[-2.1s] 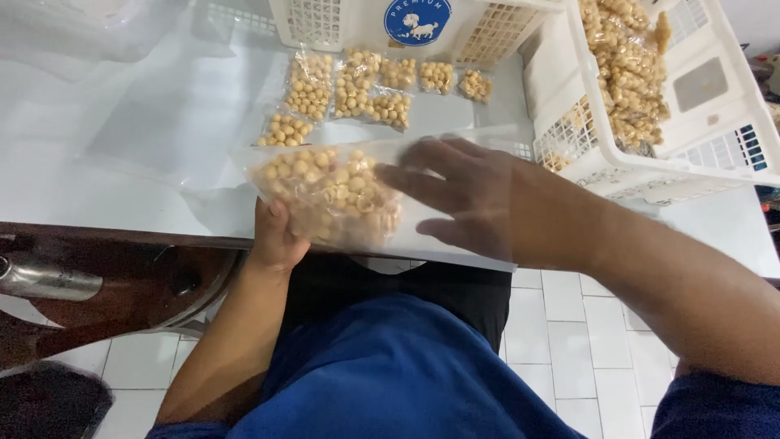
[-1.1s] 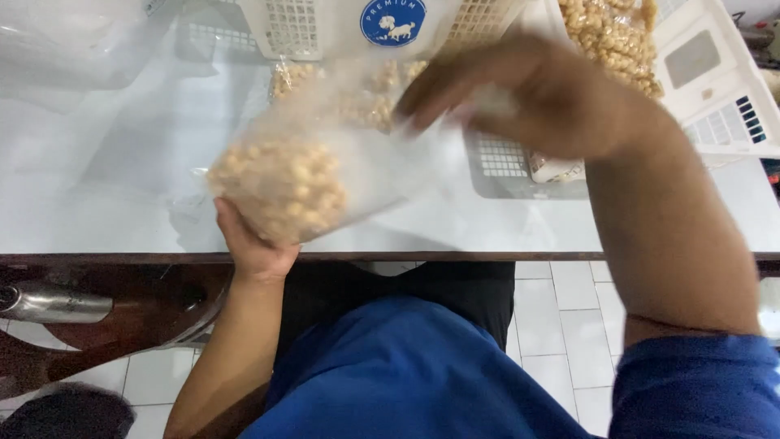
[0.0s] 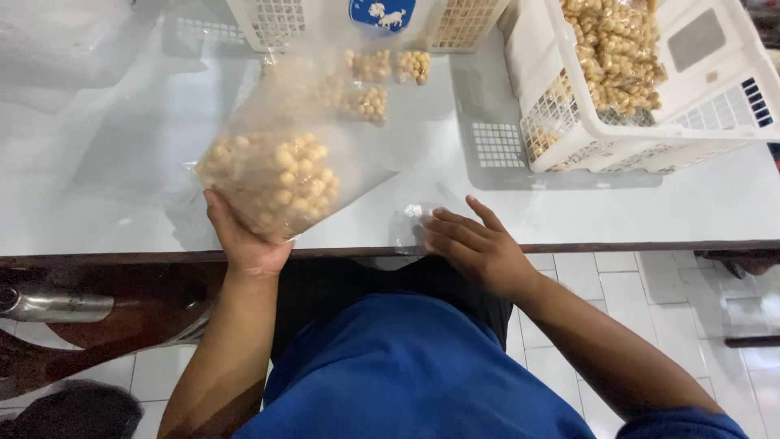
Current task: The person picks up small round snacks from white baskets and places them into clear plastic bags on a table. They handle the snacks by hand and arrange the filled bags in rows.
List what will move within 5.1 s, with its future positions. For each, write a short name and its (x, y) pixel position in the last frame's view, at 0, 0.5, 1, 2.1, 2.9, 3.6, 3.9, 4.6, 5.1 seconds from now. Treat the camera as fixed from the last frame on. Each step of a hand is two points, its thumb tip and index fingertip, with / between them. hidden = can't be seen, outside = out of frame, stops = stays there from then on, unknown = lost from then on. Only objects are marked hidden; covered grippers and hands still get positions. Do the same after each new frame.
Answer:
large clear plastic bag of snack packets: (290, 152) (299, 156) (311, 162) (337, 196) (345, 215) (366, 208) (295, 150) (293, 146) (299, 144)
small packet of round snacks: (429, 232) (524, 115) (390, 131) hidden hidden hidden hidden hidden hidden
small packet of round snacks: (413, 66) (413, 66) (413, 66) (413, 66) (413, 66) (413, 66) (413, 66) (405, 125) (402, 251)
left hand: (194, 186)/(236, 154) (213, 197)/(250, 151) (218, 198)/(250, 153) (243, 214)/(271, 159) (257, 229)/(277, 169) (307, 244)/(297, 163) (236, 220)/(261, 168) (206, 200)/(248, 182) (208, 199)/(251, 179)
right hand: (433, 253)/(428, 241) (572, 123)/(568, 108) (408, 98)/(404, 117) (380, 232)/(325, 184) (349, 217)/(325, 206) (381, 220)/(335, 184) (444, 63)/(401, 62) (417, 156)/(416, 128) (416, 266)/(402, 247)

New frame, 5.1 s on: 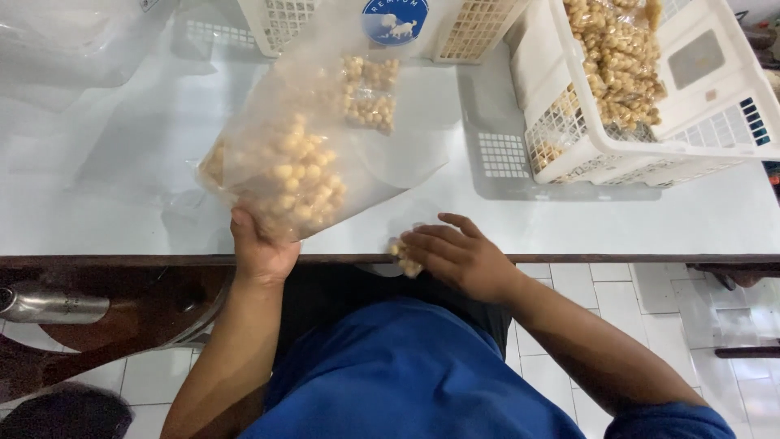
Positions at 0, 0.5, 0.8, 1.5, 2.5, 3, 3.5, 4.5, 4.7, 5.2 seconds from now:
large clear plastic bag of snack packets: (311, 146) (337, 174) (332, 169) (337, 190) (407, 181) (432, 214) (416, 174) (434, 170) stops
small packet of round snacks: (407, 255) (544, 132) (469, 127) hidden hidden hidden hidden hidden hidden hidden
left hand: (219, 198)/(261, 180) (265, 221)/(275, 154) (260, 219)/(275, 160) (290, 233)/(289, 167) (354, 222)/(340, 174) (412, 264)/(409, 196) (413, 226)/(375, 176) (406, 226)/(375, 158) stops
right hand: (421, 270)/(407, 251) (566, 144)/(662, 113) (512, 159)/(502, 157) (418, 196)/(353, 185) (456, 178)/(407, 143) (451, 190)/(414, 163) (526, 104)/(489, 97) (418, 228)/(487, 138) (418, 227)/(487, 138) (416, 229)/(481, 139)

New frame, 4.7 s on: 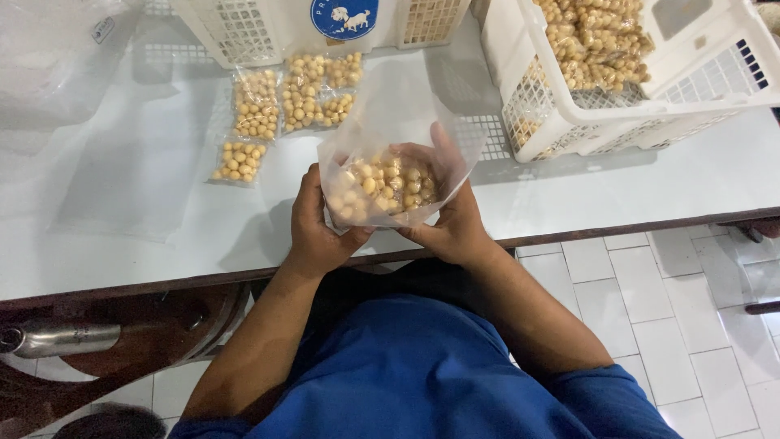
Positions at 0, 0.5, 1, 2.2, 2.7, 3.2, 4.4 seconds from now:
large clear plastic bag of snack packets: (394, 165) (392, 165) (403, 239) (398, 241) (391, 241) (371, 127) (500, 99)
left hand: (377, 225)/(338, 160) (376, 227)/(338, 158) (379, 227)/(361, 178) (367, 220)/(363, 178) (357, 205)/(363, 180) (373, 150)/(342, 120) (422, 207)/(419, 217)
right hand: (386, 225)/(441, 124) (384, 226)/(438, 125) (405, 257)/(444, 159) (392, 266)/(399, 179) (387, 253)/(396, 185) (404, 200)/(409, 136) (517, 165)/(477, 138)

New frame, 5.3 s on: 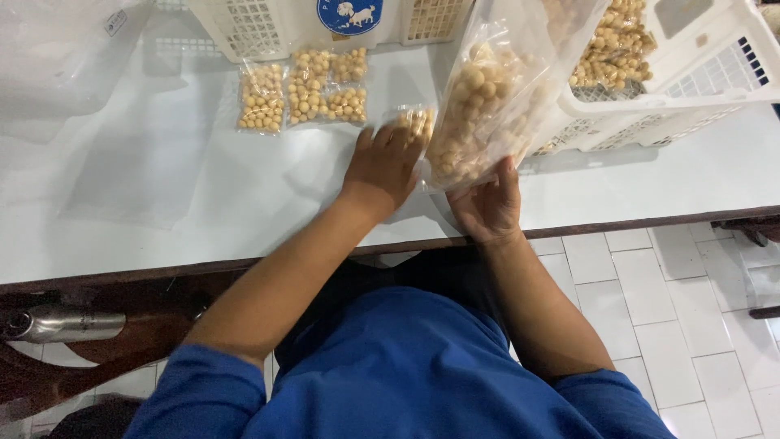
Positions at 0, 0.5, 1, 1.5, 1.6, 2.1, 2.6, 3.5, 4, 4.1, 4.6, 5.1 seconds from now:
large clear plastic bag of snack packets: (497, 88) (497, 92) (495, 96) (489, 95) (480, 91) (393, 93) (397, 99) (387, 101) stops
small packet of round snacks: (412, 124) (400, 87) stops
left hand: (422, 170)/(420, 143) (302, 91)/(303, 67) (271, 110)/(268, 95) (311, 123)/(310, 92) (343, 140)/(341, 97) (379, 152)/(373, 120) (365, 150)/(375, 126) (338, 138)/(353, 101) stops
right hand: (519, 151)/(478, 125) (504, 158)/(479, 123) (518, 158)/(476, 131) (505, 157)/(475, 128) (493, 152)/(469, 125) (443, 148)/(435, 113) (429, 158)/(435, 123) (434, 161)/(428, 124) (427, 160)/(424, 126) stops

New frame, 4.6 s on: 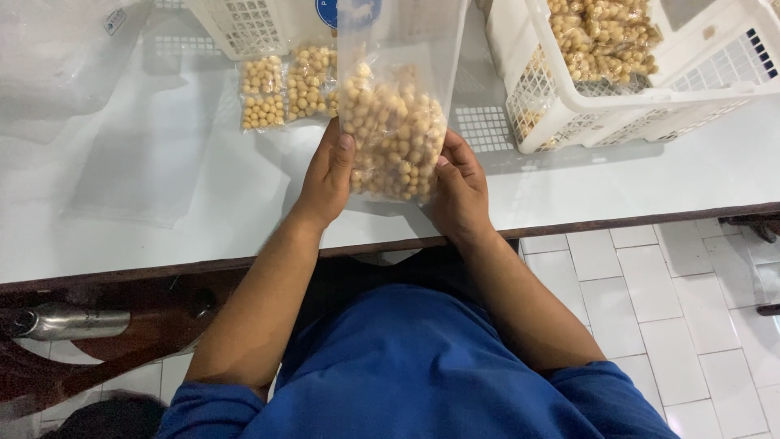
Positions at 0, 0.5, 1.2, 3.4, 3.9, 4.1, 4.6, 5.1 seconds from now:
large clear plastic bag of snack packets: (396, 107) (397, 107) (398, 107) (402, 111) (349, 54) (307, 59) (243, 65) (268, 70)
small packet of round snacks: (406, 86) (406, 86) (406, 86) (406, 86) (406, 86) (406, 86) (404, 78) (386, 191)
left hand: (344, 136)/(359, 97) (343, 138)/(359, 99) (383, 170)/(364, 107) (375, 170)/(341, 102) (322, 126)/(352, 97) (265, 118)/(291, 98) (232, 118)/(254, 92) (264, 108)/(270, 85)
right hand: (434, 157)/(429, 124) (436, 159)/(430, 127) (438, 159)/(430, 130) (374, 63)/(397, 67) unknown

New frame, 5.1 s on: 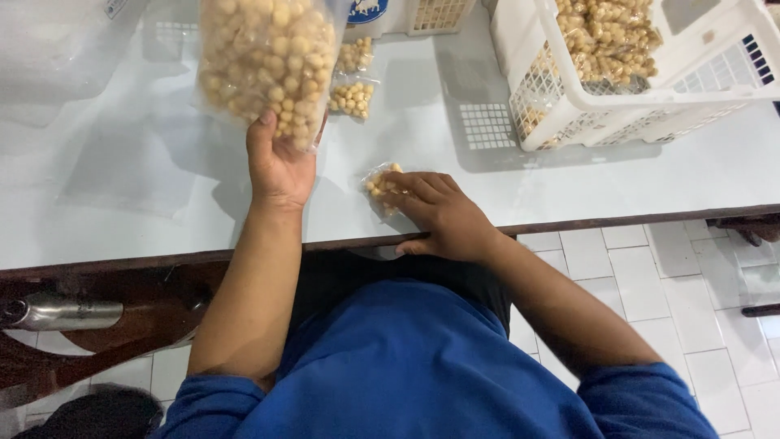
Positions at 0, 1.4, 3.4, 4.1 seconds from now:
large clear plastic bag of snack packets: (271, 63) (284, 63) (327, 87) (259, 70)
small packet of round snacks: (386, 189) (386, 194) (427, 46) hidden
left hand: (265, 102)/(271, 78) (281, 120)/(261, 71) (234, 116)/(285, 74) (196, 116)/(248, 72)
right hand: (391, 255)/(382, 198) (392, 253)/(382, 200) (449, 21)/(434, 21) (394, 13)/(387, 23)

